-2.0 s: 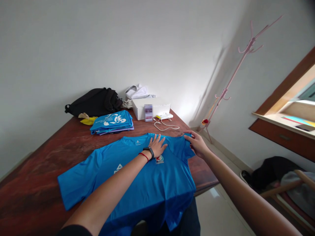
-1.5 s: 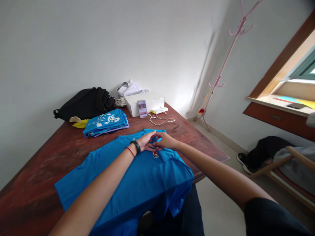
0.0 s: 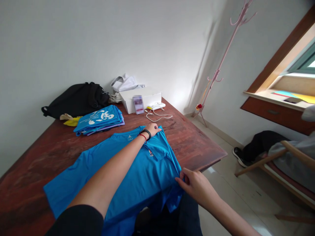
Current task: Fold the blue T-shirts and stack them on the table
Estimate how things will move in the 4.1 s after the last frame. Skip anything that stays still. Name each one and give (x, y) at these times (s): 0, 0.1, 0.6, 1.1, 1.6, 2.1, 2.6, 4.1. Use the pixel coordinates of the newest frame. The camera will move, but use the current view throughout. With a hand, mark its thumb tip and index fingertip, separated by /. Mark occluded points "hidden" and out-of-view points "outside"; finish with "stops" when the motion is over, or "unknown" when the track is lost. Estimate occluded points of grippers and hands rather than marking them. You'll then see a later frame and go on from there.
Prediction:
left hand: (161, 130)/(158, 131) (161, 130)/(158, 130) (161, 131)/(158, 130) (158, 127)/(156, 126) (155, 123)/(155, 119) (174, 169)/(181, 168) (175, 160)/(175, 161) (157, 127)/(152, 122)
right hand: (176, 178)/(183, 184) (179, 179)/(187, 187) (181, 191)/(185, 189) (181, 191)/(185, 198) (179, 197)/(185, 205) (181, 203)/(183, 202) (204, 209)/(209, 215) (182, 208)/(181, 211)

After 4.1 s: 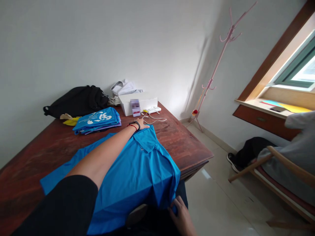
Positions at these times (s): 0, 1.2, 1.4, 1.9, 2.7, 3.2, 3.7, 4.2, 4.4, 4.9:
left hand: (151, 128)/(147, 124) (146, 122)/(145, 121) (147, 121)/(147, 120) (155, 148)/(158, 139) (167, 182)/(174, 177) (167, 185)/(175, 181) (176, 185)/(179, 172) (170, 177)/(168, 160) (164, 169)/(162, 155) (160, 138)/(159, 134)
right hand: (171, 207)/(170, 209) (183, 199)/(185, 203) (185, 204)/(187, 207) (178, 193)/(179, 180) (178, 174)/(180, 178) (179, 168)/(181, 172) (181, 168)/(182, 172) (174, 173)/(175, 178) (174, 174)/(174, 178) (165, 168)/(163, 157)

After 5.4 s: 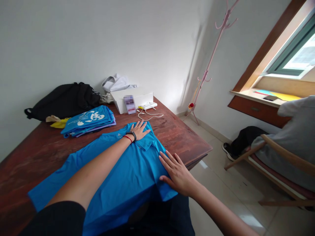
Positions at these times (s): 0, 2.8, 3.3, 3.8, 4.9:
blue T-shirt with white PEAK logo: (123, 173) (123, 174) (124, 174) (122, 175) (110, 184)
left hand: (150, 130)/(146, 123) (179, 189)/(180, 187) (176, 192)/(175, 195) outside/(135, 232) (66, 163)/(75, 155)
right hand: (160, 179)/(158, 157) (191, 181)/(189, 181) (151, 149)/(145, 144) (135, 151)/(134, 141) (63, 196)/(76, 167)

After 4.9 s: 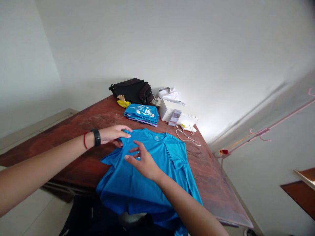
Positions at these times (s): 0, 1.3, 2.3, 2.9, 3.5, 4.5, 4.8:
blue T-shirt with white PEAK logo: (148, 174) (153, 177) (155, 177) (156, 181) (156, 181) (157, 177) (157, 177)
left hand: (133, 136)/(133, 132) (135, 135)/(139, 131) (119, 189)/(117, 178) (107, 204)/(98, 204) (117, 222)/(118, 220) (117, 215)/(114, 221) (131, 227)/(126, 227)
right hand: (125, 158)/(133, 142) (151, 153)/(153, 153) (130, 166)/(130, 164) (133, 170)/(132, 172) (138, 170)/(137, 166) (153, 151)/(155, 149) (155, 141)/(156, 143)

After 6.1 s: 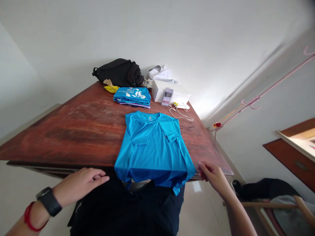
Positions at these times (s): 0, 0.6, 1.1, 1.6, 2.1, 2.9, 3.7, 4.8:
blue T-shirt with white PEAK logo: (154, 151) (152, 149) (153, 150) (153, 150) (155, 169) (154, 142) stops
left hand: (110, 177)/(107, 176) (129, 182)/(126, 185) (119, 202)/(122, 187) (126, 186)/(126, 184) (112, 196)/(114, 181) (123, 139)/(123, 130) (121, 140)/(132, 138) (133, 128)/(140, 129)
right hand: (198, 162)/(200, 174) (182, 184)/(183, 182) (182, 189)/(183, 189) (178, 188)/(176, 188) (206, 203)/(202, 191) (183, 138)/(182, 134) (181, 134)/(181, 133) (182, 131)/(181, 131)

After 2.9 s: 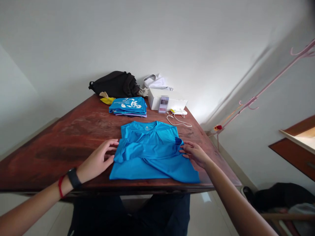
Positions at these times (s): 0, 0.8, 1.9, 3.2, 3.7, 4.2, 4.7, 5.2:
blue T-shirt with white PEAK logo: (152, 154) (152, 153) (153, 154) (150, 150) (151, 148) (151, 171) (151, 155) (150, 155)
left hand: (117, 155)/(118, 144) (115, 155)/(127, 152) (129, 141)/(137, 140) (130, 119)/(126, 117) (109, 149)/(108, 140) (104, 156)/(106, 148) (123, 124)/(120, 123) (121, 122)/(122, 120)
right hand: (182, 148)/(181, 143) (179, 143)/(180, 142) (180, 140)/(180, 139) (172, 123)/(173, 125) (197, 128)/(195, 131) (212, 148)/(209, 150) (173, 126)/(174, 128) (173, 125)/(173, 125)

